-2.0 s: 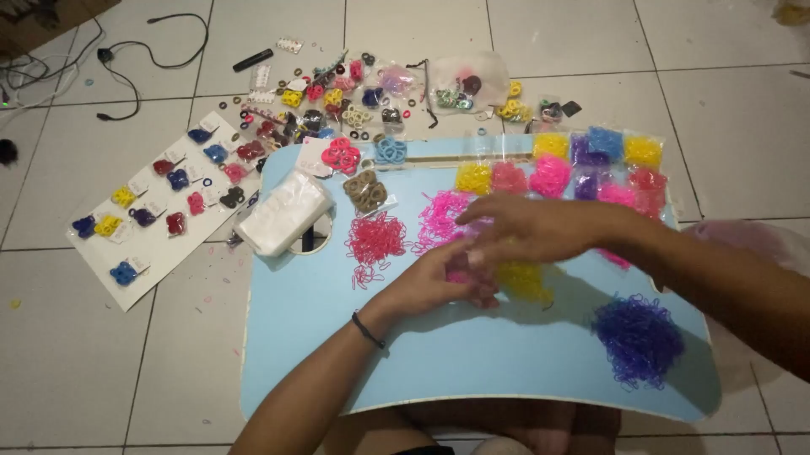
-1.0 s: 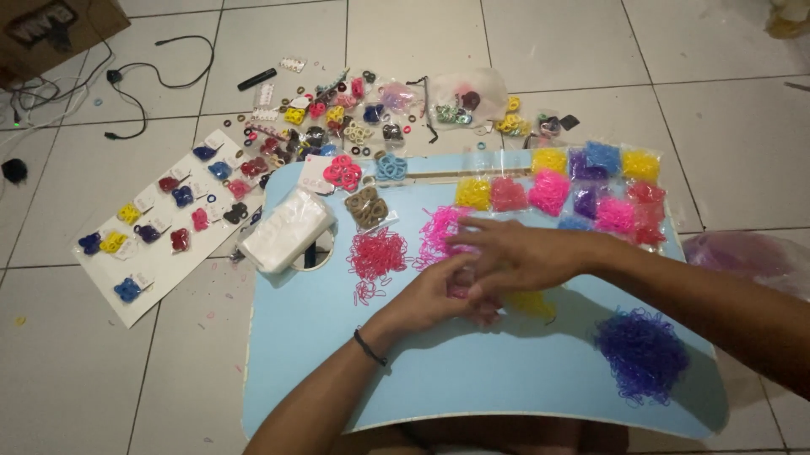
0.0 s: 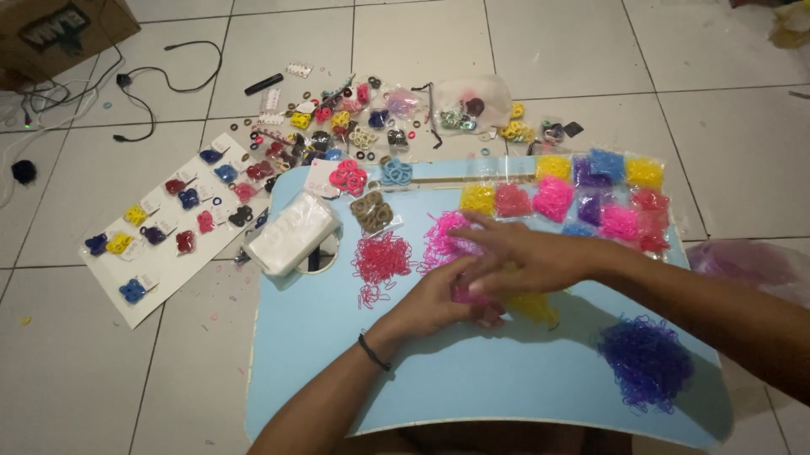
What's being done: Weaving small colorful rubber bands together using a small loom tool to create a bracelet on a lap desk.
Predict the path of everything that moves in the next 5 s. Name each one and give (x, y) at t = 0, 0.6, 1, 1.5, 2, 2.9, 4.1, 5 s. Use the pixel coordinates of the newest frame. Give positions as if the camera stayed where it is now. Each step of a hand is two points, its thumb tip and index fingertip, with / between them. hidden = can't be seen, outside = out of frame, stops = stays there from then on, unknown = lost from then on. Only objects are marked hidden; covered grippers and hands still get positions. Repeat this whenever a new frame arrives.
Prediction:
small clear bag of pink rubber bands: (473, 292) (467, 290) (470, 293) (471, 294) (475, 299) (485, 305) (411, 320) (439, 268)
left hand: (493, 324)/(502, 278) (493, 316)/(497, 275) (493, 327)/(499, 276) (490, 324)/(494, 280) (485, 310)/(494, 272) (497, 330)/(500, 307) (429, 334)/(424, 321) (426, 254)/(437, 263)
right hand: (469, 290)/(452, 272) (473, 299)/(469, 304) (472, 293)/(475, 294) (469, 292)/(463, 294) (477, 304)/(485, 313) (492, 300)/(491, 306) (441, 321)/(432, 310) (476, 281)/(433, 268)

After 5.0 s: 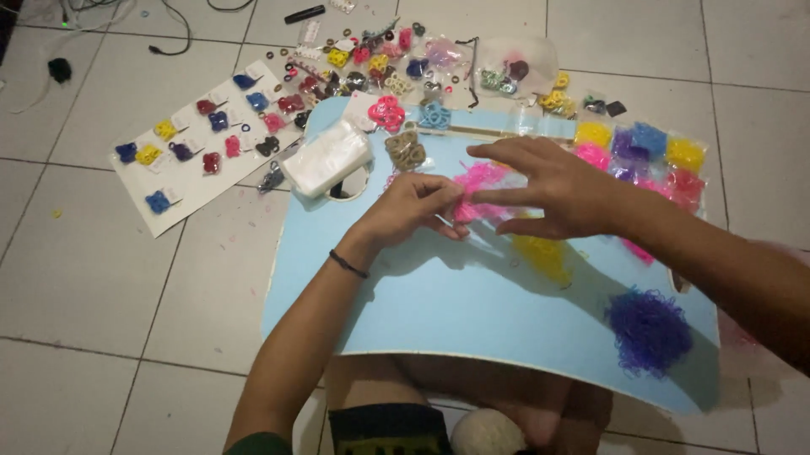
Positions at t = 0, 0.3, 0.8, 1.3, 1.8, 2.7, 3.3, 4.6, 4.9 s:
small clear bag of pink rubber bands: (468, 206) (463, 204) (456, 205) (452, 201) (452, 203) (444, 201) (458, 202) (454, 195) (461, 198)
left hand: (457, 191)/(465, 203) (451, 190)/(460, 204) (448, 187)/(458, 193) (446, 189)/(455, 189) (442, 187)/(454, 185) (439, 188)/(446, 186) (447, 186)/(456, 185) (436, 173)/(449, 174) (441, 179)/(454, 178)
right hand: (501, 223)/(464, 201) (494, 218)/(463, 200) (483, 217)/(453, 193) (484, 215)/(469, 187) (499, 196)/(463, 195) (489, 212)/(455, 193) (520, 200)/(503, 189) (527, 164)/(521, 162) (500, 173)/(493, 172)

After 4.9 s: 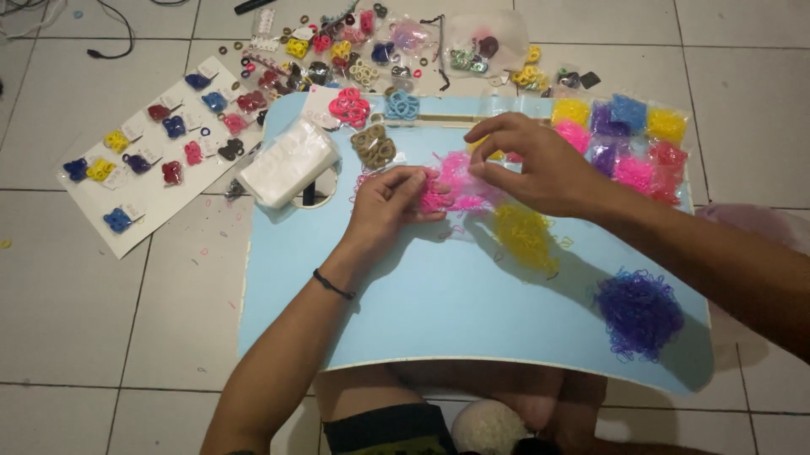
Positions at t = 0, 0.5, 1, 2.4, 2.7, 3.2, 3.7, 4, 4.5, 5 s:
small clear bag of pink rubber bands: (439, 195) (445, 207) (433, 246) (421, 263) (434, 268) (452, 267) (454, 268) (454, 273) (449, 285) (446, 275)
left hand: (416, 176)/(430, 174) (441, 216)/(441, 195) (427, 266)/(422, 245) (426, 284)/(418, 267) (437, 287)/(431, 268) (451, 286)/(447, 265) (453, 291)/(452, 274) (454, 296)/(454, 274) (457, 298)/(460, 279) (452, 293)/(452, 277)
right hand: (476, 167)/(469, 166) (474, 192)/(462, 192) (483, 214)/(478, 198) (456, 199)/(463, 198) (460, 201)/(462, 200) (482, 199)/(481, 190) (489, 244)/(483, 239) (492, 257)/(467, 260) (472, 274)/(463, 272) (504, 237)/(508, 236)

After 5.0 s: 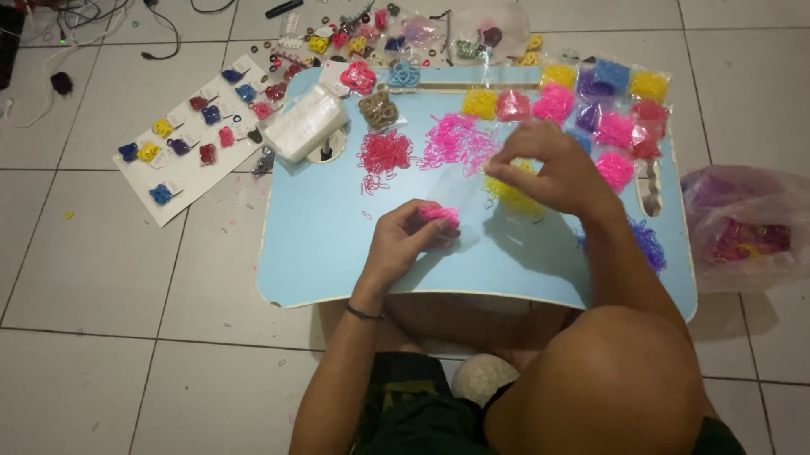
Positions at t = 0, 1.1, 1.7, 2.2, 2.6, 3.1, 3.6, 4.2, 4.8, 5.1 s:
small clear bag of pink rubber bands: (444, 214) (448, 220) (462, 255) (471, 264) (477, 271) (474, 264) (475, 265) (464, 236) stops
left hand: (449, 229)/(449, 216) (452, 235)/(451, 222) (463, 272)/(462, 260) (469, 281)/(472, 268) (469, 282)/(474, 271) (464, 274)/(470, 263) (467, 276)/(473, 265) (465, 253)/(465, 242) stops
right hand: (493, 173)/(498, 175) (483, 215)/(482, 212) (510, 216)/(480, 209) (470, 187)/(429, 170) (509, 224)/(475, 213) (478, 147)/(457, 139) (517, 219)/(512, 216) (522, 176)/(516, 181) (484, 199)/(473, 195) (502, 124)/(497, 118)

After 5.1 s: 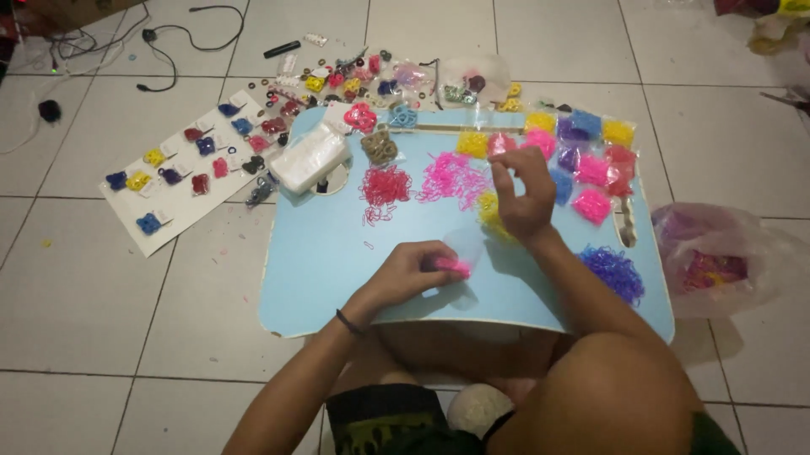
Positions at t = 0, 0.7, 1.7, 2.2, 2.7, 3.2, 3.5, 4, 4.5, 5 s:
small clear bag of pink rubber bands: (457, 263) (420, 171) (445, 207) (446, 206) (446, 205) (448, 205) (440, 191) (415, 169) (426, 169) (439, 219)
left hand: (457, 283)/(457, 268) (425, 182)/(424, 153) (441, 221)/(447, 203) (444, 223)/(449, 207) (445, 222)/(450, 205) (440, 216)/(447, 200) (436, 206)/(442, 188) (411, 176)/(415, 164) (425, 177)/(427, 165) (442, 231)/(442, 218)
right hand: (492, 163)/(488, 158) (456, 173)/(457, 165) (480, 153)/(479, 153) (459, 181)/(452, 205) (455, 188)/(446, 204) (463, 181)/(470, 153) (448, 193)/(444, 158) (462, 160)/(416, 171) (476, 152)/(445, 158) (535, 210)/(528, 163)

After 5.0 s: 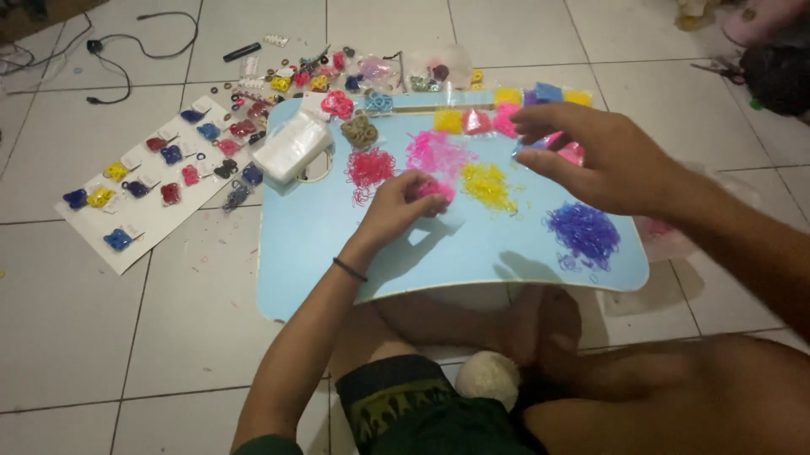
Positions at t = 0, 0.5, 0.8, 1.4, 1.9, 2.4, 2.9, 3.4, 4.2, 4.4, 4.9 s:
small clear bag of pink rubber bands: (435, 191) (424, 228) (418, 223) (412, 221) (413, 221) (419, 224) (427, 226) (424, 224) (434, 230) stops
left hand: (439, 201)/(437, 191) (426, 238)/(425, 224) (420, 232)/(418, 218) (421, 231)/(417, 218) (421, 233)/(416, 221) (422, 238)/(419, 222) (430, 240)/(426, 226) (427, 238)/(421, 223) (434, 242)/(433, 230) (431, 247)/(429, 237) (437, 240)/(436, 233)
right hand: (530, 161)/(519, 122) (640, 224)/(628, 171) (563, 174)/(555, 143) (437, 158)/(436, 152) (443, 154)/(439, 150) (437, 189)/(425, 193) (566, 175)/(543, 162) (581, 176)/(568, 159) (595, 142)/(598, 136) (595, 138)/(598, 130) (593, 154)/(598, 150)

